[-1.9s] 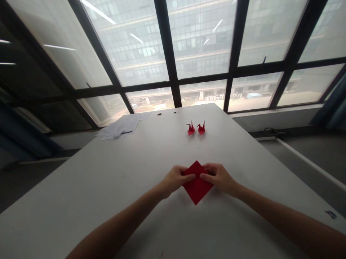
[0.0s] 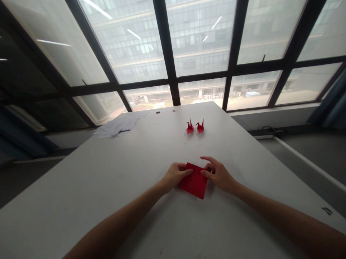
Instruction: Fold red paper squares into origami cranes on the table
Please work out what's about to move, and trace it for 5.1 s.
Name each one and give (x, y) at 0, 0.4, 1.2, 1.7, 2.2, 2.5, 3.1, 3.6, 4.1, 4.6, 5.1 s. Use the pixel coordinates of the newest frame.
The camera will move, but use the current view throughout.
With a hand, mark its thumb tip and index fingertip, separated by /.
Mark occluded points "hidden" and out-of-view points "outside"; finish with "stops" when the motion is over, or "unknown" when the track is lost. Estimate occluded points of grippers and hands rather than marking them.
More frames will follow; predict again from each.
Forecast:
red folded paper square: (195, 181) (201, 173) (196, 174) (199, 167) (196, 171) (195, 172) (198, 177) (199, 177) (199, 177) (199, 170) (199, 172)
left hand: (195, 170)/(195, 172) (195, 176)/(202, 168) (200, 186)/(200, 167) (198, 183)/(199, 164) (197, 186)/(197, 172) (195, 184)/(194, 178) (195, 184)/(200, 180) (195, 180)/(198, 175) (193, 182)/(198, 182) (206, 202)/(207, 178) (204, 200)/(199, 176)
right hand: (203, 172)/(200, 159) (211, 167)/(207, 160) (204, 178)/(194, 171) (203, 175)/(200, 168) (205, 183)/(201, 179) (206, 182)/(202, 180) (206, 178)/(207, 182) (205, 172)/(201, 171) (206, 176)/(203, 173) (205, 175)/(205, 172) (205, 176)/(201, 173)

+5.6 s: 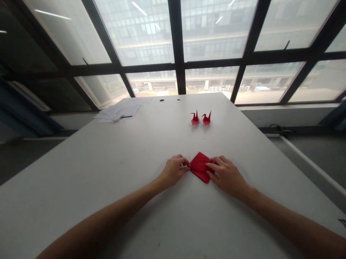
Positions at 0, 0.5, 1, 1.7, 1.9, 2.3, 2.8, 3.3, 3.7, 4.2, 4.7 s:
red folded paper square: (202, 167) (201, 167) (201, 166) (201, 169) (202, 168) (200, 169) (205, 175) (205, 175) (205, 174) (205, 175) (202, 175)
left hand: (188, 168)/(190, 168) (187, 164)/(188, 168) (210, 204)/(208, 175) (195, 184)/(186, 164) (203, 194)/(199, 170) (199, 182)/(202, 173) (199, 182)/(202, 180) (198, 181)/(206, 176) (198, 182)/(205, 176) (198, 181)/(205, 177) (197, 181)/(206, 169)
right hand: (208, 172)/(205, 167) (209, 171)/(205, 167) (209, 173)/(205, 164) (209, 173)/(208, 169) (209, 173)/(206, 166) (205, 183)/(203, 178) (213, 167)/(212, 160) (213, 168)/(210, 156) (210, 169)/(206, 158) (210, 170)/(202, 164) (206, 179)/(201, 178)

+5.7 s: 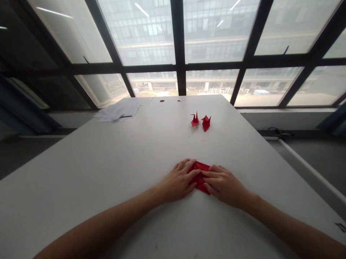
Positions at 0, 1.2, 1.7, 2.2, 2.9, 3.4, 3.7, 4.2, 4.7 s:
left hand: (195, 184)/(201, 173) (196, 181)/(201, 179) (200, 183)/(204, 183) (199, 184)/(203, 183) (199, 184)/(203, 183) (199, 183)/(203, 183) (199, 184)/(204, 182) (199, 186)/(202, 186) (199, 187)/(201, 187)
right hand: (206, 184)/(204, 187) (207, 190)/(200, 188) (206, 177)/(197, 168) (206, 175)/(199, 165) (205, 172)/(198, 164) (205, 179)/(198, 164) (205, 183)/(199, 163) (204, 184)/(198, 164) (204, 171)/(200, 158)

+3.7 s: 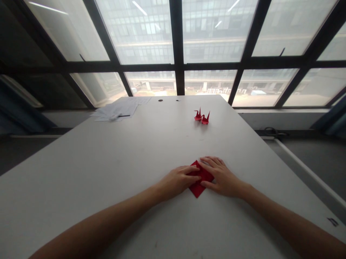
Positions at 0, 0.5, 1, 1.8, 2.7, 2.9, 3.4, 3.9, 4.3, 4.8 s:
red folded paper square: (198, 179) (200, 179) (199, 178) (198, 173) (198, 170) (196, 166) (199, 167) (203, 170) (198, 168) (197, 170)
left hand: (198, 183)/(203, 181) (198, 185)/(201, 185) (198, 185)/(200, 186) (207, 213)/(203, 180) (192, 180)/(196, 177) (192, 172)/(193, 173) (185, 158)/(191, 157) (200, 184)/(205, 166) (199, 183)/(201, 168) (197, 180)/(201, 172)
right hand: (204, 182)/(198, 162) (203, 183)/(197, 163) (202, 170)/(199, 157) (204, 173)/(197, 163) (209, 167)/(199, 161) (208, 170)/(201, 159) (208, 165)/(206, 157) (208, 165)/(205, 155) (205, 173)/(201, 170) (214, 165)/(202, 161)

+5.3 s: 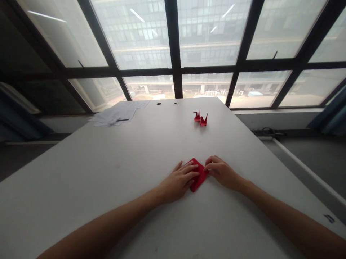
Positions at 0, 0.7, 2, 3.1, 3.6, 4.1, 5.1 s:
left hand: (193, 181)/(201, 176) (197, 188)/(199, 183) (192, 200)/(196, 199) stops
right hand: (209, 171)/(204, 173) (203, 171)/(202, 172) (203, 171)/(201, 170) (202, 170)/(202, 168) (203, 167)/(204, 164) (204, 167)/(203, 163) (201, 173)/(197, 156)

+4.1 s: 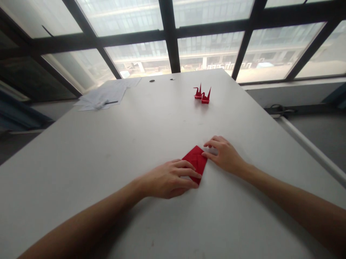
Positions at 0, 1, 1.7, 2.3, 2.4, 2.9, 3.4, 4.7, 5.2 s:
red folded paper square: (195, 163) (195, 163) (196, 163) (197, 157) (197, 157) (196, 158) (197, 161) (191, 166) (194, 164)
left hand: (190, 189)/(200, 190) (189, 188)/(198, 190) (186, 188)/(198, 192) (194, 189)/(202, 182) (194, 187)/(202, 182) (187, 166)/(197, 162) (187, 172)/(196, 166) (184, 184)/(193, 172) (189, 167)/(191, 167)
right hand: (204, 153)/(204, 149) (201, 159)/(197, 141) (201, 159)/(198, 143) (206, 152)/(203, 144) (208, 148)/(205, 140) (203, 155)/(200, 156) (205, 163)/(197, 163) (203, 175)/(200, 172) (202, 176)/(200, 172)

